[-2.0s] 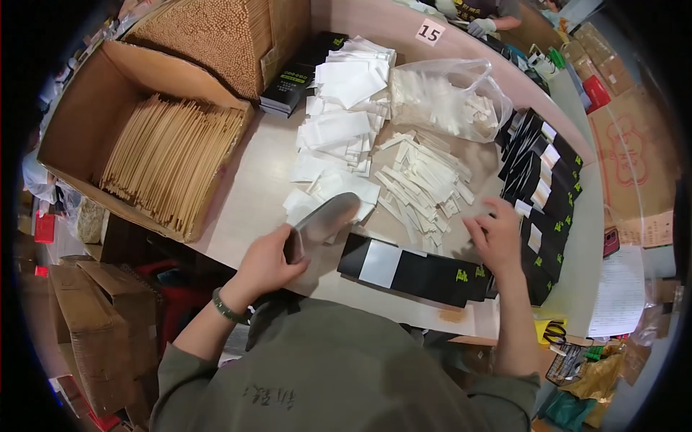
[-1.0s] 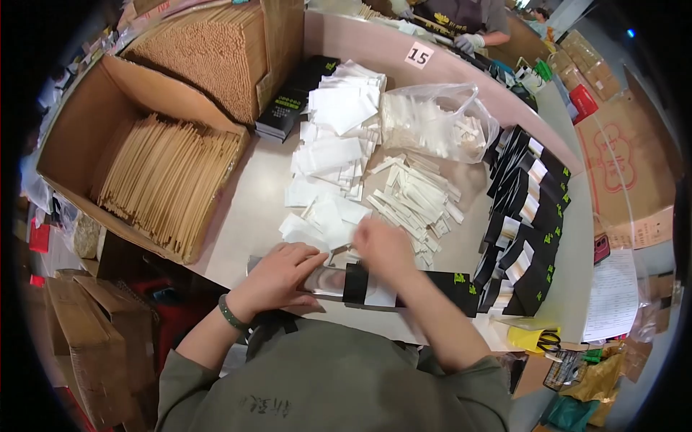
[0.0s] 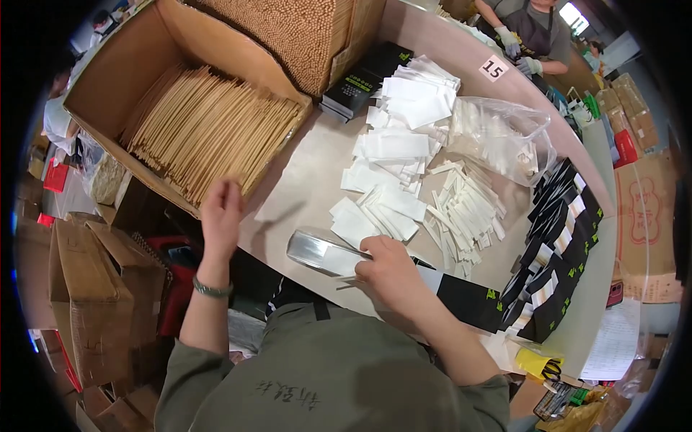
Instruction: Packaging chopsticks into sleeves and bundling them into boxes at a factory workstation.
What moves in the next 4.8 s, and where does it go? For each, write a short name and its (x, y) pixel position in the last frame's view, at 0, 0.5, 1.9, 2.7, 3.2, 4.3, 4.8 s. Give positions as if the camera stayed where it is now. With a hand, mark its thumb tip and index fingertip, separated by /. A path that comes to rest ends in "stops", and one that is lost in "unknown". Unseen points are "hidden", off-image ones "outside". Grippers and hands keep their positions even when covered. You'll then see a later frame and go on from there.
metal guide scoop: (344, 260) (344, 260) (368, 256) (364, 261) (364, 261) (364, 261) (385, 237)
black chopstick sleeve: hidden hidden (455, 299) (446, 288) (446, 288) (437, 293) (489, 310)
pair of wooden chopsticks: (230, 164) (342, 259) hidden hidden hidden hidden hidden
pair of wooden chopsticks: hidden hidden hidden hidden hidden (366, 251) (474, 260)
white folded napkin: hidden hidden hidden (397, 200) (377, 219) hidden hidden
left hand: (232, 187)/(238, 182) (306, 251)/(304, 247) (353, 279)/(353, 256) (230, 171)/(226, 160) (217, 183)/(215, 178) (357, 256)/(356, 235) (347, 252)/(336, 231)
right hand: (360, 277)/(364, 274) (384, 301)/(398, 289) (402, 285)/(417, 290) (442, 213)/(443, 208) (389, 240)/(394, 243) (379, 291)/(391, 276) (479, 273)/(489, 265)

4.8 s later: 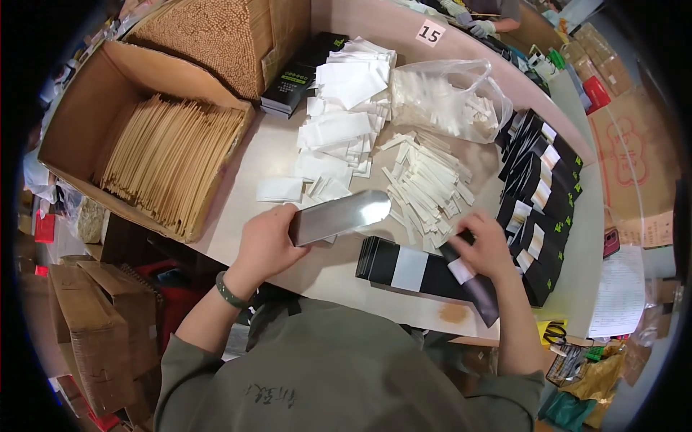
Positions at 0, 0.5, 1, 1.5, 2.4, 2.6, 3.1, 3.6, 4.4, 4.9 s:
metal guide scoop: (324, 220) (361, 253) (348, 247) (355, 264) (313, 255) (295, 251) (295, 251) (295, 251) (295, 251) (318, 266)
black chopstick sleeve: (471, 281) (539, 253) (506, 275) (506, 275) hidden hidden hidden hidden hidden hidden
black chopstick sleeve: (422, 271) (422, 271) (427, 271) (433, 269) (415, 274) (415, 271) (415, 271) (409, 264) (408, 272) (417, 276)
pair of wooden chopsticks: (443, 231) (545, 219) (517, 253) (517, 253) hidden hidden hidden hidden hidden hidden
pair of wooden chopsticks: hidden hidden hidden hidden hidden hidden hidden (159, 160) (338, 246) hidden
left hand: (307, 243)/(292, 225) (354, 290)/(340, 273) (331, 285)/(327, 260) (328, 289)/(343, 243) (379, 281)/(403, 241) (288, 215)/(280, 190) (196, 194)/(193, 196) (188, 197)/(186, 190) (330, 261)/(330, 252) (308, 272)/(310, 234)
right hand: (450, 243)/(460, 233) (561, 204)/(558, 190) (368, 271)/(387, 261) (371, 255)/(383, 252) (399, 194)/(406, 190) (406, 191)/(410, 189) (297, 198)/(299, 195) (342, 268)/(344, 264) (346, 285)/(358, 273) (343, 283)/(334, 270)

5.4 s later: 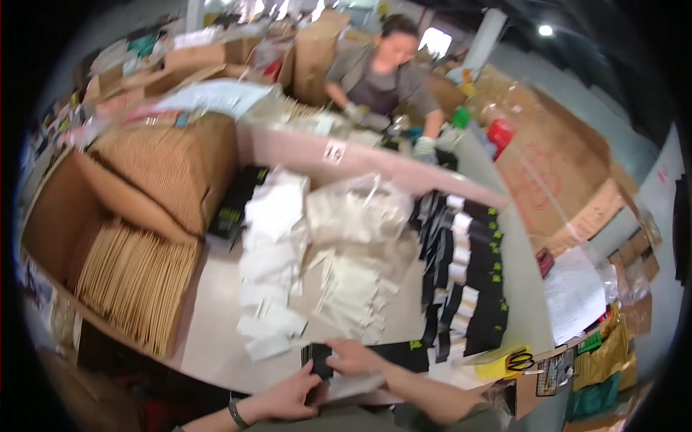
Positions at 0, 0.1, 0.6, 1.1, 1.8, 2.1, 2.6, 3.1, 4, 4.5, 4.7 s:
metal guide scoop: (341, 389) (337, 386) (282, 351) (281, 358) (272, 360) (272, 360) (272, 360) (272, 360) (349, 390) (279, 359) (277, 367)
black chopstick sleeve: hidden hidden hidden hidden hidden hidden hidden hidden (382, 355) (378, 360) (362, 357)
pair of wooden chopsticks: hidden hidden hidden hidden (124, 259) (188, 304) (259, 335) (285, 356) hidden hidden hidden
white folded napkin: hidden hidden hidden hidden (288, 309) (288, 312) (267, 360) hidden hidden hidden hidden
left hand: (318, 411)/(318, 393) (318, 408)/(313, 390) (278, 372)/(265, 346) (256, 359)/(255, 334) (142, 299)/(139, 290) (199, 343)/(202, 338) (228, 355)/(233, 355) (272, 355)/(264, 351) (330, 406)/(325, 385) (278, 377)/(270, 348) (277, 391)/(276, 353)
right hand: (329, 365)/(326, 351) (321, 373)/(320, 355) (311, 358)/(321, 358) (326, 339)/(327, 338) (303, 323)/(305, 320) (306, 320)/(311, 320) (289, 372)/(290, 361) (313, 383)/(314, 363) (342, 377)/(336, 357) (326, 355)/(339, 359) (301, 364)/(309, 365)

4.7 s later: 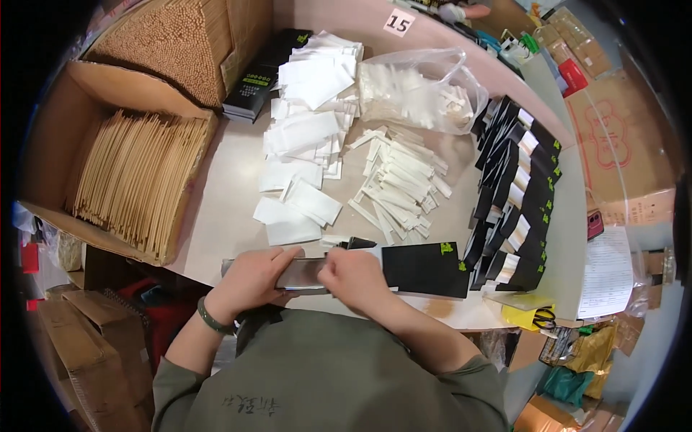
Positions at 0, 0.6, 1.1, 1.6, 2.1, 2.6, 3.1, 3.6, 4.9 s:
metal guide scoop: (297, 273) (267, 271) (267, 271) (267, 271) (267, 271) (310, 254) (296, 259) (297, 274) (292, 273)
white folded napkin: (315, 202) (315, 202) (293, 266) (301, 265) hidden hidden hidden hidden hidden
white folded napkin: hidden hidden hidden hidden hidden (307, 202) (307, 202) (307, 202) (295, 222)
left hand: (292, 300)/(296, 253) (165, 220)/(160, 219) (143, 206)/(140, 201) (239, 266)/(238, 262) (326, 275)/(321, 253) (299, 294)/(290, 274) (287, 284)/(282, 250) (274, 271)/(270, 230) (265, 216)/(261, 224)
right hand: (325, 268)/(334, 270) (340, 211)/(348, 212) (318, 269)/(322, 268) (339, 294)/(345, 279) (333, 284)/(333, 263) (443, 247)/(450, 231) (346, 264)/(367, 273) (393, 206)/(397, 205) (324, 226)/(329, 219)

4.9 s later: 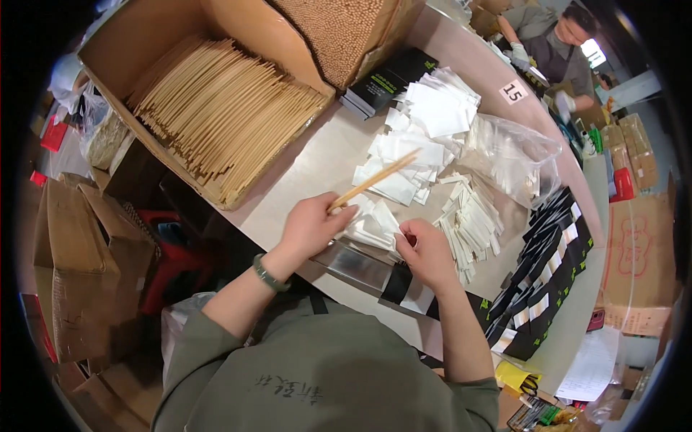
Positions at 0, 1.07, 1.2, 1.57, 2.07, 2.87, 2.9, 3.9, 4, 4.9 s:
metal guide scoop: (358, 270) (358, 270) (358, 270) (358, 270) (358, 270) (358, 270) (358, 270) (414, 316) (384, 264) (356, 259)
pair of wooden chopsticks: (373, 180) (411, 213) (398, 199) (390, 172) (352, 204) (367, 252) (365, 251) hidden hidden hidden
white folded napkin: (375, 225) (377, 227) (376, 225) (331, 246) (352, 248) hidden hidden hidden hidden hidden
left hand: (350, 207)/(338, 213) (370, 215)/(370, 206) (362, 218)/(360, 211) (353, 188)/(350, 179) (301, 215)/(301, 218) (361, 255)/(362, 246) (356, 248)/(357, 240) (373, 329)/(386, 309) (357, 290)/(362, 265) (349, 283)/(371, 245)
right hand: (397, 238)/(402, 234) (396, 215)/(393, 211) (397, 214)/(395, 212) (386, 253)/(388, 253) (361, 268)/(369, 264) (381, 295)/(395, 286) (381, 294)/(395, 283) (396, 310)/(404, 280) (404, 298)/(424, 290) (386, 298)/(405, 290)

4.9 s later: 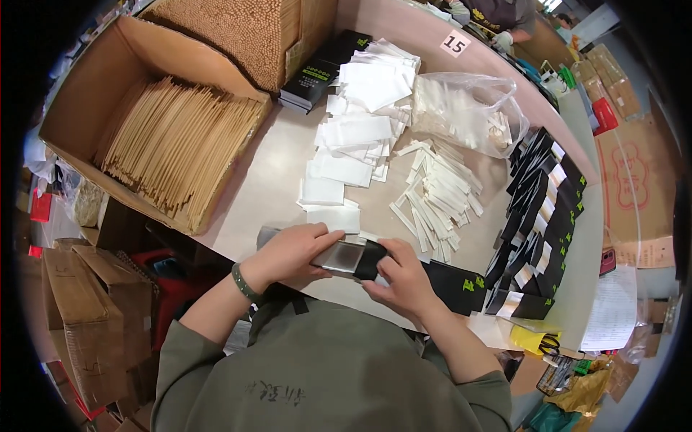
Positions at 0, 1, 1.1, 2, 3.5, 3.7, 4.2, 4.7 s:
metal guide scoop: (328, 253) (320, 250) (320, 250) (322, 250) (330, 244) (354, 266) (329, 255) (327, 257)
black chopstick sleeve: (424, 281) (419, 278) (419, 278) (419, 274) (495, 256) hidden hidden hidden
white folded napkin: hidden hidden (320, 205) (322, 252) hidden hidden hidden hidden
left hand: (328, 278)/(341, 236) (201, 190)/(199, 184) (199, 190)/(200, 183) (306, 249)/(289, 225) (304, 260)/(298, 235) (340, 302)/(335, 279) (312, 276)/(313, 244) (333, 278)/(338, 235)
right hand: (368, 286)/(384, 273) (331, 207)/(334, 202) (331, 209)/(336, 207) (353, 269)/(355, 262) (429, 256)/(434, 253) (438, 282)/(452, 255) (374, 266)/(386, 271) (400, 218)/(405, 215)

